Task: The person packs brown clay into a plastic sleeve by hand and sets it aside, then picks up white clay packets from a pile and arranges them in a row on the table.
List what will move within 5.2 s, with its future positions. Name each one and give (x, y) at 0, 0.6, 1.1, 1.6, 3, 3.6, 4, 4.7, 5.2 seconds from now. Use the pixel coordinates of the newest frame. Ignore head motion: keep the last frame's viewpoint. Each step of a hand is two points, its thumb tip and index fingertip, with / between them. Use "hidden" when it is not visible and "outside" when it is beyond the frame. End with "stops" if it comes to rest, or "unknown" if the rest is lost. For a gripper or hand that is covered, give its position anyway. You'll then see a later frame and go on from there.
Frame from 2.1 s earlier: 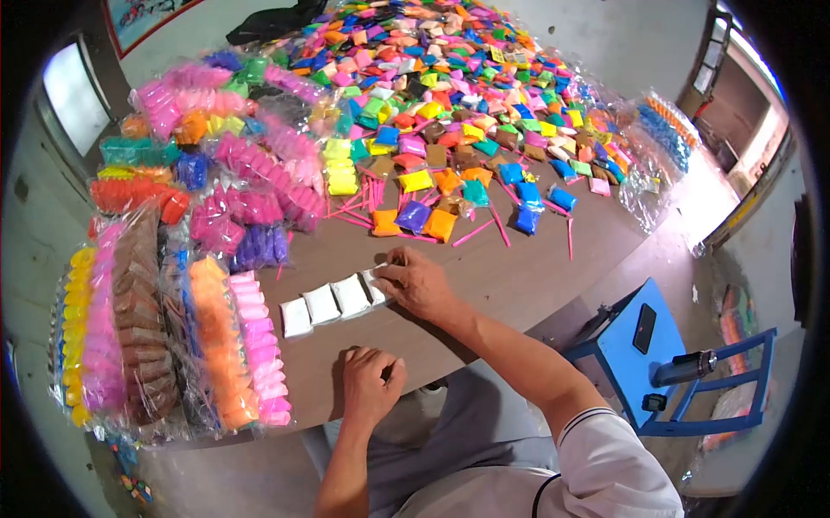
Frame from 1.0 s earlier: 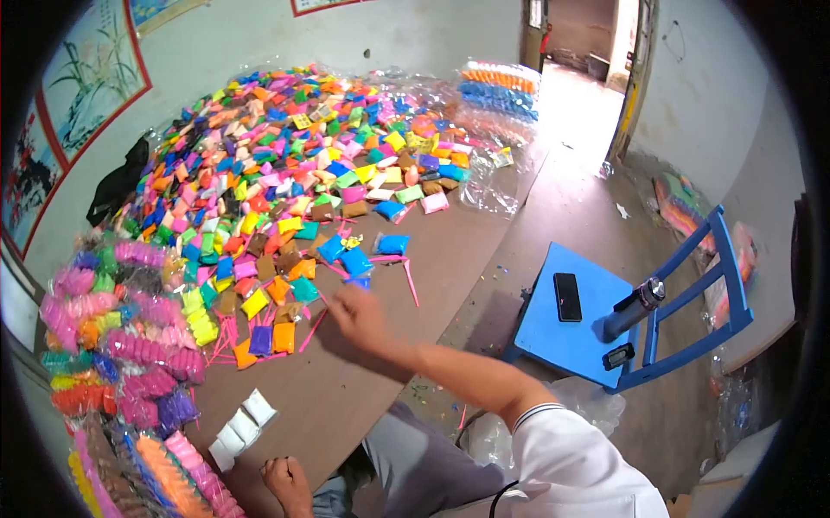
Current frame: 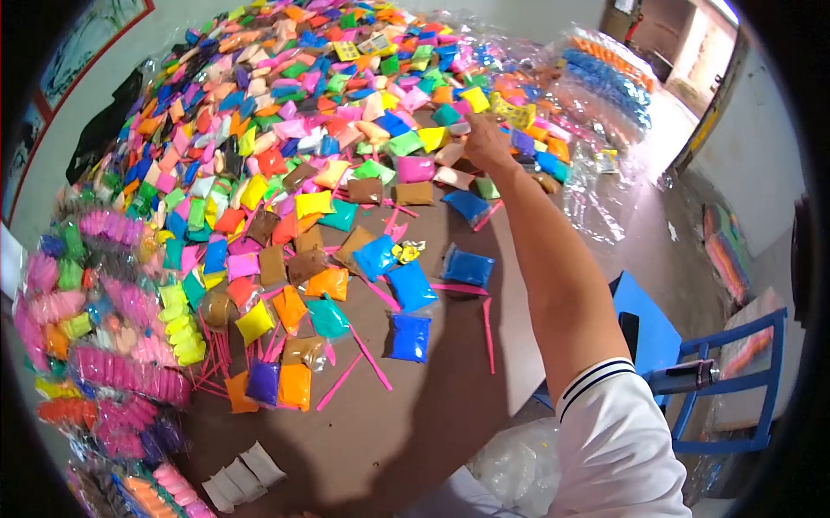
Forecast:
white clay packet: (459, 128) (451, 128) (305, 464) (309, 515) outside (309, 515) (317, 516) stops
left hand: (306, 511)/outside (306, 511)/outside outside outside outside outside outside outside outside
right hand: (471, 133)/(465, 115) (451, 134)/(453, 141) (309, 477)/(304, 468) outside outside outside outside outside outside/(297, 517)

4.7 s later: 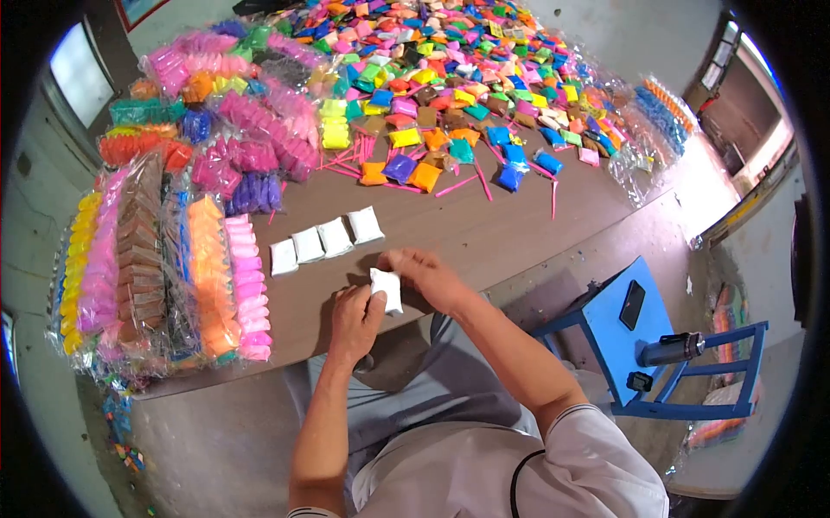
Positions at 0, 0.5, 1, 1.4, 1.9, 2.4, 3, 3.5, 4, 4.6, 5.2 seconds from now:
white clay packet: (386, 290) (390, 290) (388, 280) (409, 233) (388, 219) stops
left hand: (384, 295)/(373, 304) (381, 293)/(371, 306) (382, 291)/(372, 306) (387, 297)/(380, 304) (386, 298)/(379, 306) (387, 301)/(382, 307) (362, 298)/(354, 305) (331, 292)/(325, 299) (336, 286)/(329, 299) (342, 283)/(332, 295) (387, 272)/(389, 287)
right hand: (391, 256)/(383, 265) (398, 253)/(386, 265) (393, 272)/(388, 269) (411, 237)/(408, 240) (395, 216)/(406, 211) (391, 220)/(392, 209) (411, 200)/(413, 202) (462, 109)/(457, 105) (484, 90)/(485, 88) (498, 99)/(504, 91) (491, 206)/(485, 191)

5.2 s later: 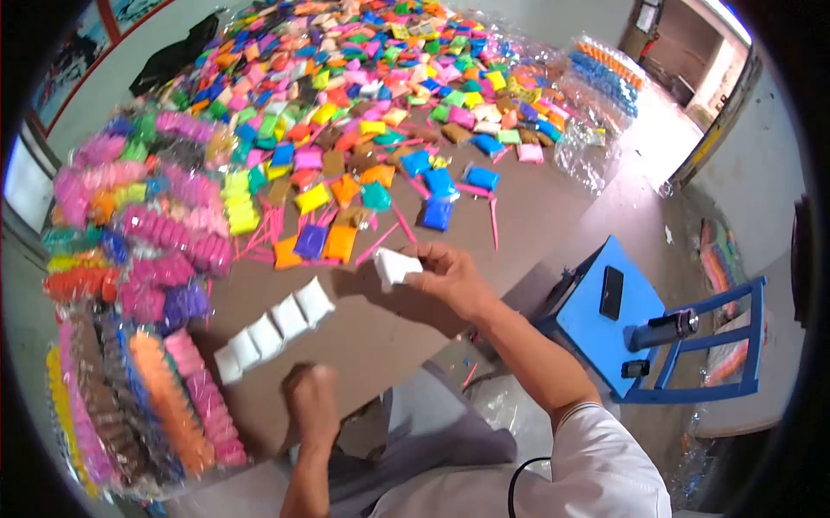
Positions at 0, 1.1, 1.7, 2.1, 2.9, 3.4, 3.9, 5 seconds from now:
white clay packet: (288, 319) (288, 319) (288, 319) (288, 319) (288, 319) (288, 319) (274, 328) (279, 325)
white clay packet: (314, 302) (314, 302) (314, 302) (314, 302) (314, 302) (301, 303) hidden (298, 312)
white clay packet: (396, 268) (362, 358) (362, 355) (362, 338) (347, 279) hidden hidden hidden
left hand: (318, 371)/(328, 379) (356, 381)/(355, 377) (354, 387)/(349, 382) (360, 383)/(361, 387) (366, 391)/(364, 392) stops
right hand: (408, 278)/(400, 256) (365, 367)/(359, 359) (355, 379)/(350, 374) (358, 354)/(349, 349) (340, 292)/(340, 272) (298, 323)/(288, 299) (274, 334)/(262, 305) (297, 337)/(280, 304)

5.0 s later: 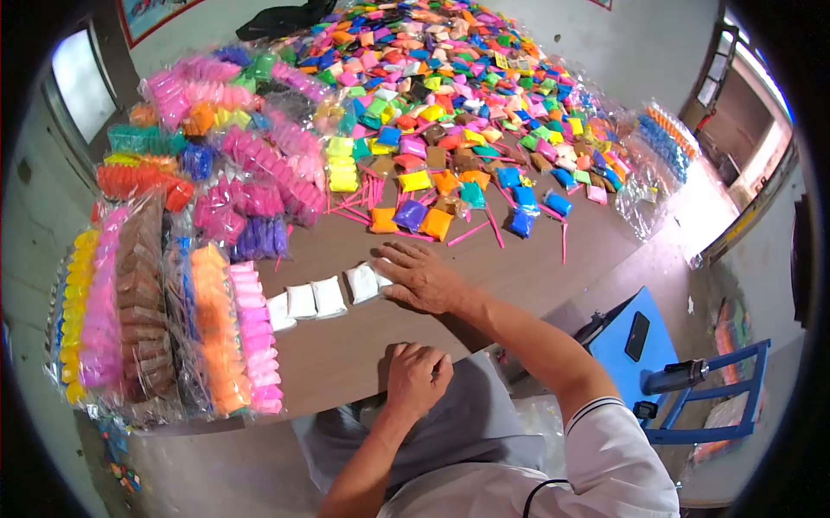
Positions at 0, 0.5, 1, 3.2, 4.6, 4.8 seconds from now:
white clay packet: hidden hidden hidden (508, 104) (453, 320) (458, 328)
white clay packet: hidden hidden hidden (498, 118) (495, 230) (495, 230)
left hand: (447, 359)/(441, 362) (446, 359)/(442, 360) (373, 330)/(365, 336) (362, 368)/(350, 383) (450, 337)/(440, 348) (458, 338)/(444, 345)
right hand: (386, 293)/(376, 260) (357, 296)/(344, 265) (359, 296)/(347, 267) (513, 118)/(519, 124) (462, 334)/(469, 329) (465, 345)/(471, 341)

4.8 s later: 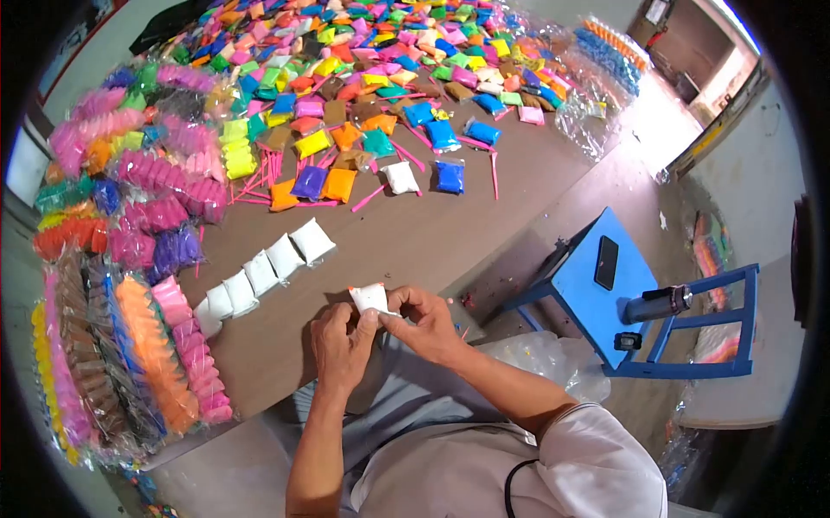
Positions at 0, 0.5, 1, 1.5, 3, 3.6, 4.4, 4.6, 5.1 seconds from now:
white clay packet: (371, 300) (363, 320) (360, 324) (366, 327) (374, 329) stops
left hand: (370, 312)/(361, 320) (365, 323)/(368, 320) (356, 324)/(359, 330) (363, 329)/(361, 331) (374, 338)/(365, 332) (376, 341)/(367, 334) (378, 339)/(366, 335) (376, 339)/(365, 333) (373, 335)/(364, 335)
right hand: (382, 318)/(388, 312) (380, 309)/(372, 293) (396, 285)/(388, 283) (385, 299)/(385, 299) (394, 289)/(392, 286) (388, 319)/(381, 302) (386, 309)/(384, 306) (398, 297)/(394, 287) (401, 319)/(393, 312)

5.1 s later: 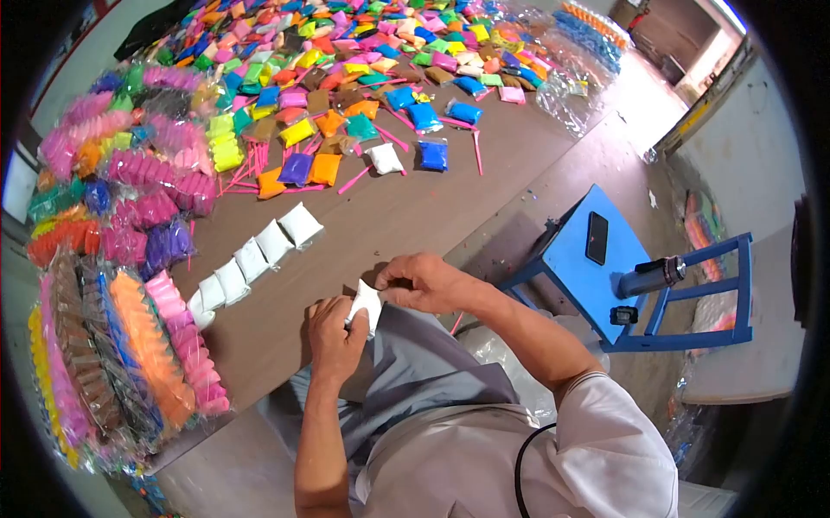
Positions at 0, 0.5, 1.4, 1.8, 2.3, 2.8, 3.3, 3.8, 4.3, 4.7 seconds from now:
left hand: (364, 312)/(355, 313) (365, 312)/(356, 311) (368, 317)/(358, 308) (367, 317)/(358, 310) (367, 318)/(358, 309) (370, 321)/(359, 311) (350, 319)/(346, 297) (363, 317)/(355, 305) stops
right hand: (391, 294)/(383, 287) (371, 286)/(376, 284) (390, 296)/(380, 296) (386, 297)/(382, 288) (382, 298)/(373, 293) (367, 307)/(370, 308) (394, 305)/(378, 294) (385, 304)/(368, 278) (381, 304)/(359, 286) (385, 309)/(365, 285)

